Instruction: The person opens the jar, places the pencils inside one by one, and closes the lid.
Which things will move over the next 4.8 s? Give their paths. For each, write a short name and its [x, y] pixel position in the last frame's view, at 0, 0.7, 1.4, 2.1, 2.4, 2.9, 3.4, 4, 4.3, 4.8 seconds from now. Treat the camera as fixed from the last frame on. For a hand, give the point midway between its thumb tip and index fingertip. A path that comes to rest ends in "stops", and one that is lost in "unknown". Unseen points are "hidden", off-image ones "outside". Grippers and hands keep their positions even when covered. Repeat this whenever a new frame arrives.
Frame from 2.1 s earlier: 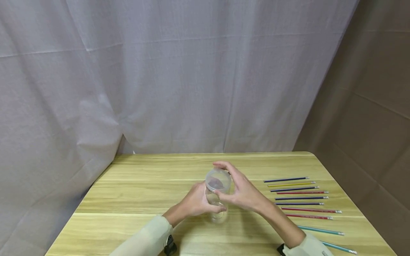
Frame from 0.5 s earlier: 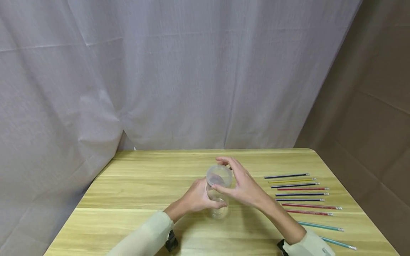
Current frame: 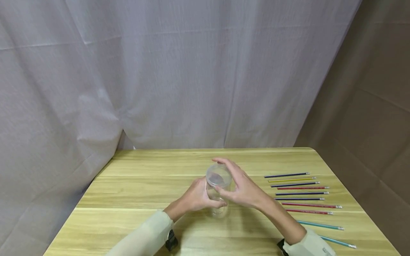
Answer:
clear round plastic jar lid: [219, 174] [219, 174] [219, 174] [220, 174] [224, 170] [246, 173] [249, 211] [252, 223] stops
right hand: [221, 173] [222, 171] [223, 172] [223, 169] [227, 165] [250, 169] [250, 206] [252, 218] [253, 217] [277, 206]

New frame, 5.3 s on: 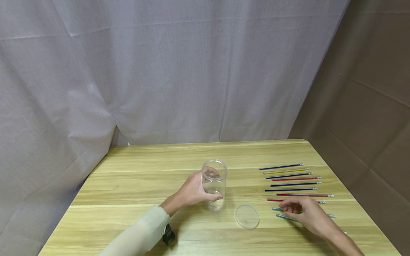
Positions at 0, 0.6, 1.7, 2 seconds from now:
teal pencil: [288, 218] [281, 216] [270, 205] [265, 193]
right hand: [285, 210] [288, 214] [278, 203] [271, 193]

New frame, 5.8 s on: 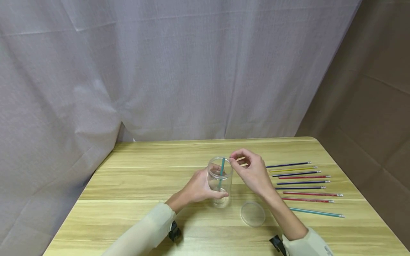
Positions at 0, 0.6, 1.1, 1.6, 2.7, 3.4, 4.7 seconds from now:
teal pencil: [311, 212] [311, 212] [311, 212] [311, 212] [311, 212] [311, 212] [289, 214]
right hand: [236, 159] [242, 157] [233, 160] [234, 158] [281, 178] [293, 201] [288, 205]

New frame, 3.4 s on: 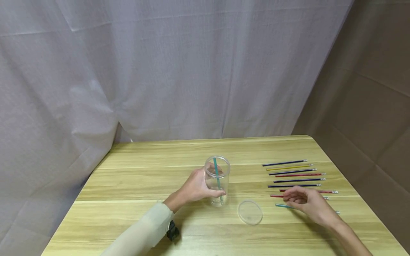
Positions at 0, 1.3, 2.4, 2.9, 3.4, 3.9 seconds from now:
teal pencil: [287, 206] [281, 209] [272, 198] [260, 184] [250, 167] [242, 153]
right hand: [289, 198] [284, 203] [271, 179] [266, 160] [262, 144] [259, 126]

